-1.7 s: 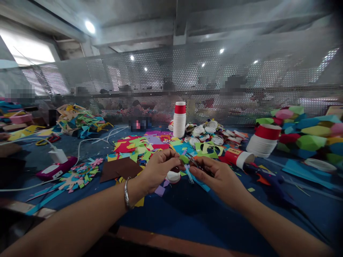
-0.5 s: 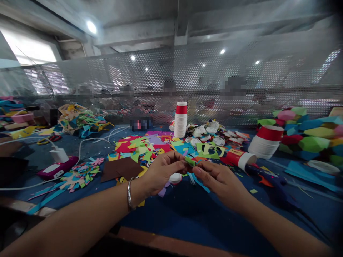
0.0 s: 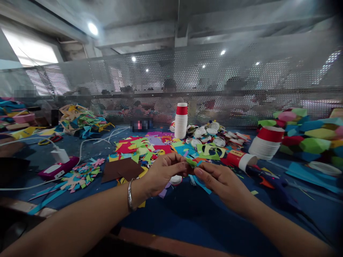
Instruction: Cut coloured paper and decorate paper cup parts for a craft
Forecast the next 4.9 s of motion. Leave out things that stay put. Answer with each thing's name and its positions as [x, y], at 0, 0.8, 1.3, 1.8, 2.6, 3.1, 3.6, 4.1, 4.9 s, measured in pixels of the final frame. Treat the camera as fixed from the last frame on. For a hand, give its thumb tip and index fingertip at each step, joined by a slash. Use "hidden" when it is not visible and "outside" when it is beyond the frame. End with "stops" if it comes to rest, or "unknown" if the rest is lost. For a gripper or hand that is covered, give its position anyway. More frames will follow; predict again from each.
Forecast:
small green paper piece: [191, 163] [192, 168] [193, 170] [192, 171] [187, 161] [189, 162] [190, 164] stops
left hand: [192, 163]/[186, 166] [194, 169]/[186, 168] [196, 172]/[188, 170] [196, 172]/[189, 171] [187, 158]/[183, 160] [190, 161]/[184, 162] [192, 163]/[185, 165] [191, 163]/[185, 164] [193, 165]/[186, 163]
right hand: [195, 169]/[205, 183] [195, 166]/[202, 174] [194, 166]/[199, 174] [194, 169]/[195, 173] [193, 166]/[197, 177] [192, 168]/[199, 180] [193, 168]/[203, 181] [192, 169]/[201, 181] [194, 168]/[205, 181]

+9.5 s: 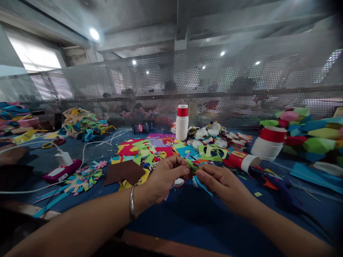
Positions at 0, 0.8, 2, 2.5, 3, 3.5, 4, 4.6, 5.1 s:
small green paper piece: [191, 166] [191, 167] [193, 192] stops
paper cup base with red circle: [178, 182] [178, 182] hidden [174, 175] [176, 166] [181, 154] [185, 163] [188, 167] [177, 154]
dark-handled scissors: hidden hidden [196, 176] [195, 175] [196, 176] [198, 176] [200, 174] [201, 174] [203, 171]
left hand: [193, 168]/[186, 168] [193, 167]/[186, 168] [190, 189]/[192, 189] [180, 188]/[177, 166] [179, 176]/[179, 162] [175, 163]/[184, 146] [185, 173]/[187, 155] [190, 181]/[192, 165] [182, 163]/[175, 149]
right hand: [195, 171]/[207, 185] [195, 171]/[208, 185] [196, 173]/[208, 182] [200, 175]/[205, 177] [202, 177]/[209, 180] [204, 176]/[210, 178] [200, 171]/[203, 175] [192, 174]/[195, 178] [198, 172]/[200, 175]

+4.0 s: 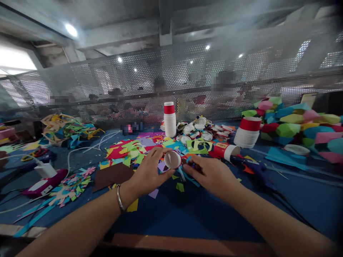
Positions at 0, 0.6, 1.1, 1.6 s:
paper cup base with red circle: [172, 159] [175, 163] [164, 152] [163, 153]
left hand: [173, 169]/[173, 151] [178, 176]/[180, 160] [169, 160]/[162, 147] [166, 162]/[161, 145]
right hand: [186, 165]/[191, 168] [179, 170]/[183, 172] [185, 166]/[187, 169] [189, 169]/[192, 172]

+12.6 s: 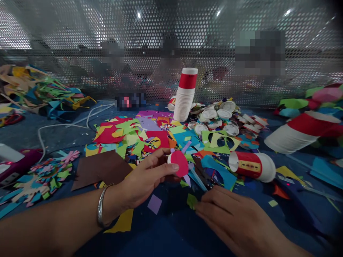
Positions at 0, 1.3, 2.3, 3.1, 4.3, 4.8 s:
small green paper piece: [192, 201] [199, 199] [199, 206] [200, 204] [209, 211] [202, 205]
paper cup base with red circle: [178, 163] [183, 174] [187, 181] [188, 188] [192, 189] [187, 186]
left hand: [180, 166]/[177, 153] [179, 169]/[185, 176] [185, 172]/[191, 181] [193, 184]/[192, 189] [193, 184]/[197, 181] [194, 183]/[194, 186]
right hand: [205, 208]/[195, 212] [209, 202]/[205, 202] [209, 207]/[202, 208] [224, 210]/[201, 204] [201, 200]/[196, 201] [219, 182]/[214, 177]

